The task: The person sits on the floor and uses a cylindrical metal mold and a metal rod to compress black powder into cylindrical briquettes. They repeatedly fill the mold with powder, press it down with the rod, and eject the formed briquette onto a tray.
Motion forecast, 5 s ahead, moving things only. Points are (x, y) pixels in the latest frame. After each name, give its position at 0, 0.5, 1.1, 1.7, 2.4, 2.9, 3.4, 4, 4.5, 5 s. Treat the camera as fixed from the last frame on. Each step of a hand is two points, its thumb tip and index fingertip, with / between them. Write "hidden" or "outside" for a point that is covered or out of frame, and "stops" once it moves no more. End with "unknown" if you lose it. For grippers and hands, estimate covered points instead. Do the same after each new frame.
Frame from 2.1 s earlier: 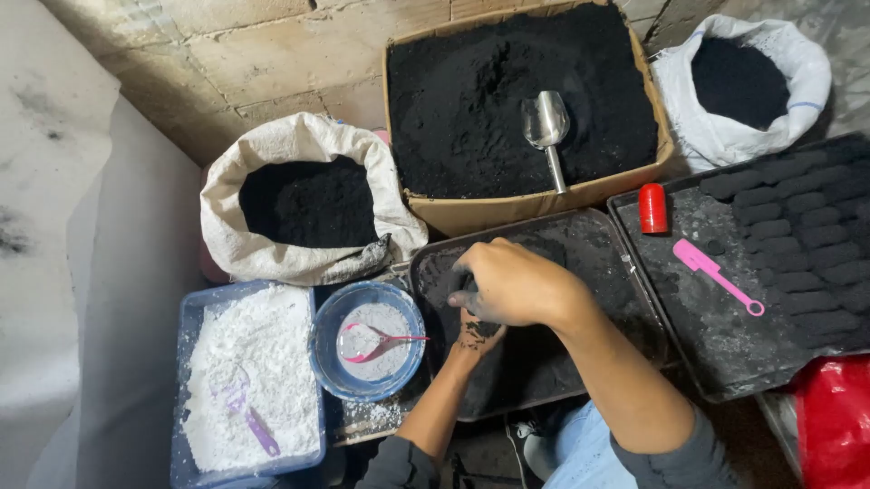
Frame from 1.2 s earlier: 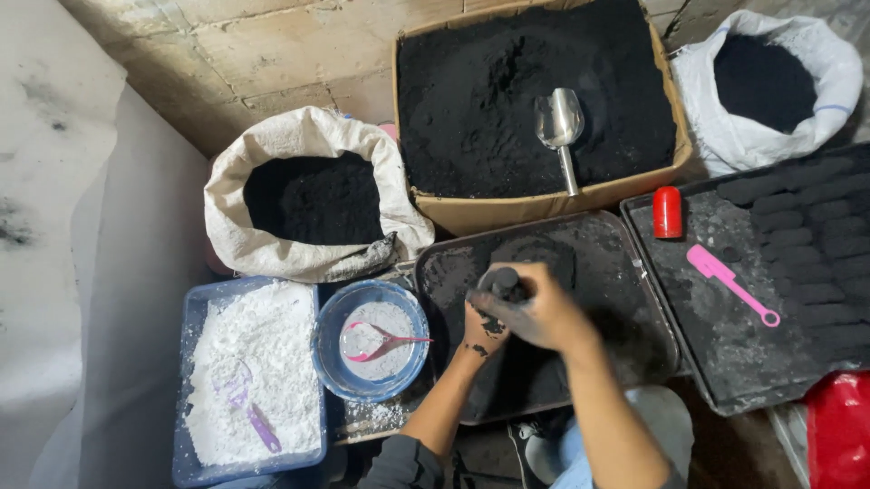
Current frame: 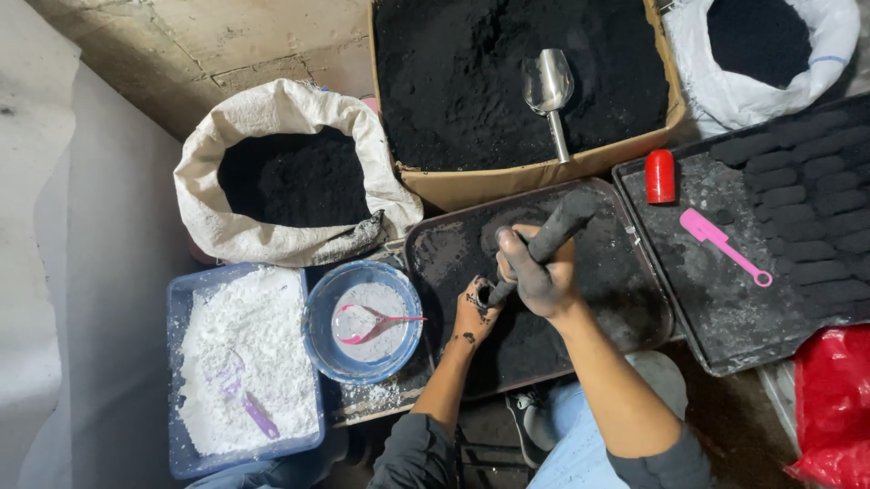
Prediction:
long dark metal rod: (540, 247) (513, 247) (505, 276) (529, 277) (526, 292) (528, 290) (527, 270) (524, 269) (528, 270) (533, 274)
right hand: (499, 232)/(516, 284) (474, 235)/(491, 281) (472, 268)/(487, 296) (486, 252)/(505, 297) (493, 274)/(503, 302) (493, 263)/(505, 305) (494, 256)/(506, 290) (489, 258)/(500, 291) (491, 252)/(503, 284) (494, 256)/(502, 273)

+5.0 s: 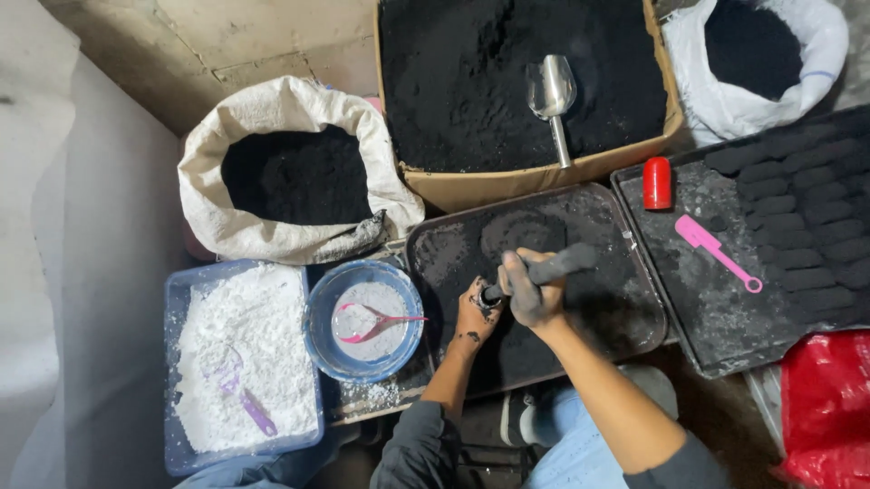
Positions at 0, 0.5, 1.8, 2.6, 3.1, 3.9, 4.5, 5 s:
long dark metal rod: (537, 273) (536, 269) (510, 278) (500, 285) (513, 285) (513, 288) (537, 286) (534, 276)
right hand: (499, 255)/(506, 272) (502, 252)/(508, 289) (483, 260)/(491, 285) (470, 269)/(484, 291) (483, 260)/(507, 299) (490, 265)/(504, 299) (501, 271)/(507, 290) (501, 255)/(513, 289)

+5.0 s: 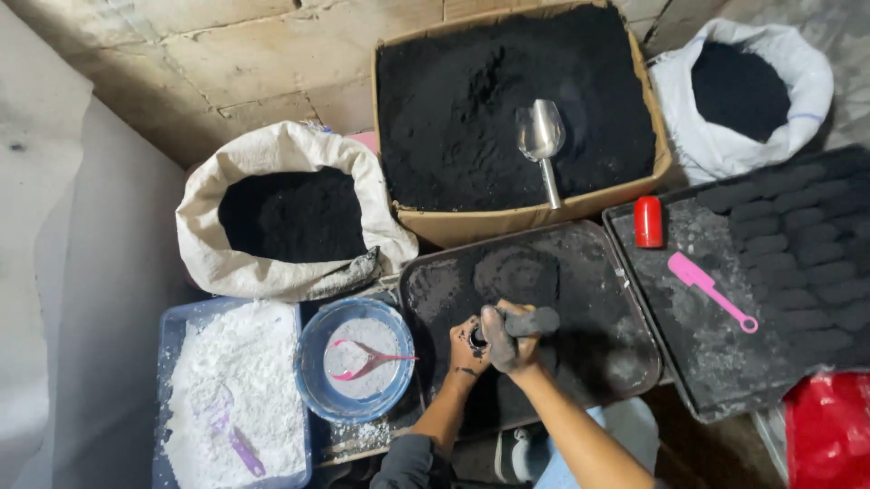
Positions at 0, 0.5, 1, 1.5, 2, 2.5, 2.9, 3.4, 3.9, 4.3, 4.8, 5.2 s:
cylindrical metal mold: (478, 337) (476, 339) (476, 337) (473, 345) (482, 355) (507, 344) (515, 343) (516, 348) (518, 352) (517, 352) (515, 332) (515, 335)
long dark metal rod: (518, 326) (518, 328) (514, 333) (551, 375) (536, 487) outside outside (545, 488) (542, 483) (543, 481) (532, 451) (527, 445)
black cylindrical briquette: hidden hidden hidden hidden hidden hidden hidden hidden hidden (508, 317) (506, 296) (506, 297)
left hand: (493, 334)/(481, 333) (490, 332)/(483, 335) (491, 329)/(486, 325) (465, 345)/(460, 336) (481, 347)/(498, 359) (516, 336)/(516, 347) (525, 337)/(524, 345) (526, 342)/(525, 351) (528, 348)/(526, 358) (528, 347)/(527, 358) (526, 330)/(525, 337) (526, 333)/(524, 343)
right hand: (485, 304)/(497, 337) (483, 306)/(497, 342) (480, 313)/(495, 344) (515, 385)/(515, 360) outside/(536, 474) outside/(533, 482) outside/(535, 483) outside/(533, 472) (536, 484)/(527, 464) (533, 475)/(525, 469) (527, 448)/(519, 432) (521, 445)/(514, 429)

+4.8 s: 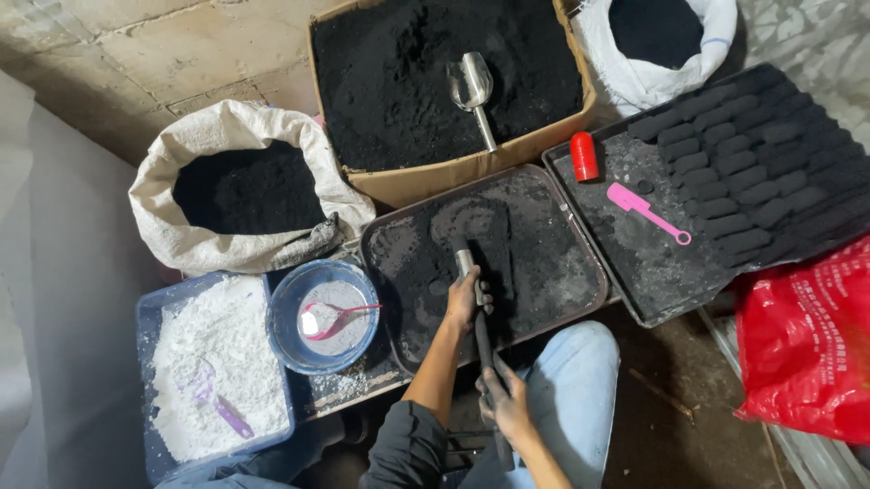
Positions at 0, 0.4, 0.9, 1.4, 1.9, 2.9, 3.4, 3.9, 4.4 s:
cylindrical metal mold: (468, 272) (467, 274) (475, 286) (419, 256) (421, 284) stops
long dark metal rod: (489, 369) (486, 367) (492, 379) (539, 362) (533, 256) (526, 258) stops
black cylindrical briquette: (459, 243) (459, 245) (461, 250) (457, 249) (457, 249) (449, 246) (455, 241) (536, 233) (690, 257)
left hand: (477, 268)/(478, 276) (477, 270)/(477, 280) (483, 280)/(485, 288) (431, 252)/(422, 254) (431, 300)/(406, 284) stops
right hand: (487, 369)/(479, 359) (482, 370)/(476, 359) (491, 377)/(481, 368) (542, 377)/(537, 380) (525, 267)/(536, 268) (463, 262)/(446, 236) (451, 257)/(452, 229) (511, 246)/(525, 221) (664, 266)/(689, 255)

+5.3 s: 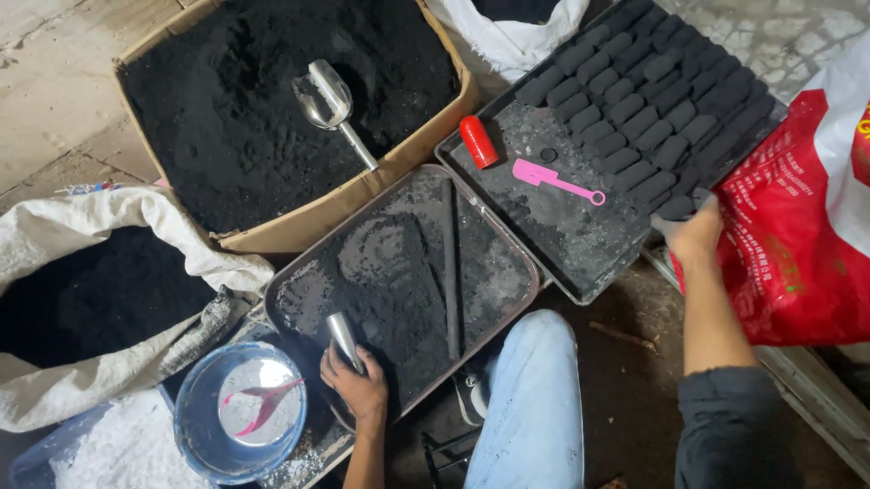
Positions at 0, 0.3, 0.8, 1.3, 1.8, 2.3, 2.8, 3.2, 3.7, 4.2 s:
cylindrical metal mold: (345, 341) (345, 341) (346, 341) (345, 341) (348, 339) (339, 347) (330, 347) (313, 356) stops
long dark metal rod: (450, 269) (450, 269) (450, 269) (450, 269) (450, 269) (454, 269) (471, 229) (470, 246) stops
black cylindrical briquette: (676, 211) (690, 198) (713, 160) (712, 173) hidden hidden hidden hidden hidden hidden
left hand: (358, 350)/(331, 343) (359, 349)/(331, 342) (360, 348)/(331, 340) (359, 348)/(330, 340) (361, 352)/(332, 346) (354, 361)/(328, 351) (345, 363)/(327, 349) (364, 352)/(337, 336) (346, 299)/(335, 279) (324, 288)/(303, 277)
right hand: (651, 219)/(691, 196) (664, 208)/(709, 180) (678, 182)/(715, 149) (694, 190)/(715, 162) (459, 282)/(472, 266) (447, 275)/(460, 260) (475, 251)/(475, 228) (428, 248)/(432, 227) (356, 298)/(343, 291) (368, 239)/(371, 213)

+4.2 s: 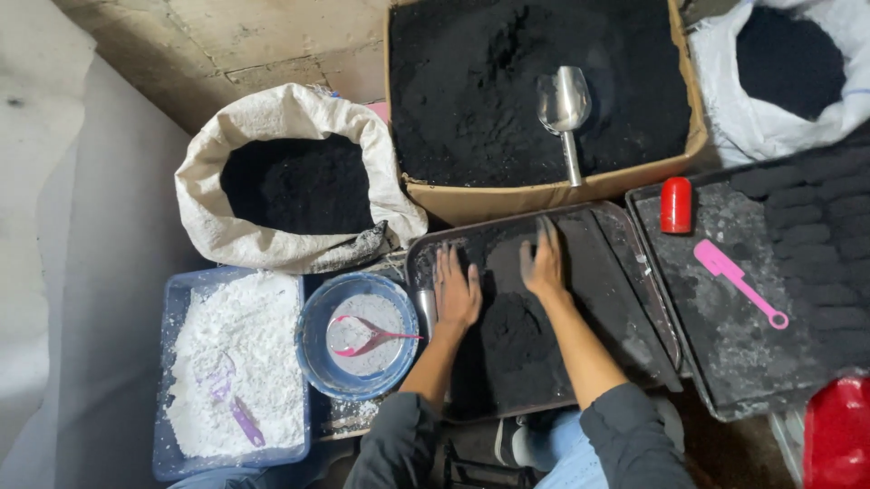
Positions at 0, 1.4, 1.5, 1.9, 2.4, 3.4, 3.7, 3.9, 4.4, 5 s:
left hand: (472, 266)/(454, 247) (499, 278)/(495, 260) (509, 292)/(508, 274) (496, 315)/(495, 294) (506, 299)/(504, 274) (507, 316)/(473, 283) (511, 325)/(501, 293) (512, 332)/(507, 303) (502, 325)/(503, 300) (465, 343)/(468, 313)
right hand: (526, 242)/(541, 220) (534, 298)/(542, 288) (539, 304)/(547, 292) (529, 305)/(545, 295) (507, 360)/(517, 302) (503, 364)/(498, 322) (506, 346)/(508, 333) (503, 334)/(504, 329) (523, 328)/(515, 294) (473, 382)/(465, 348)

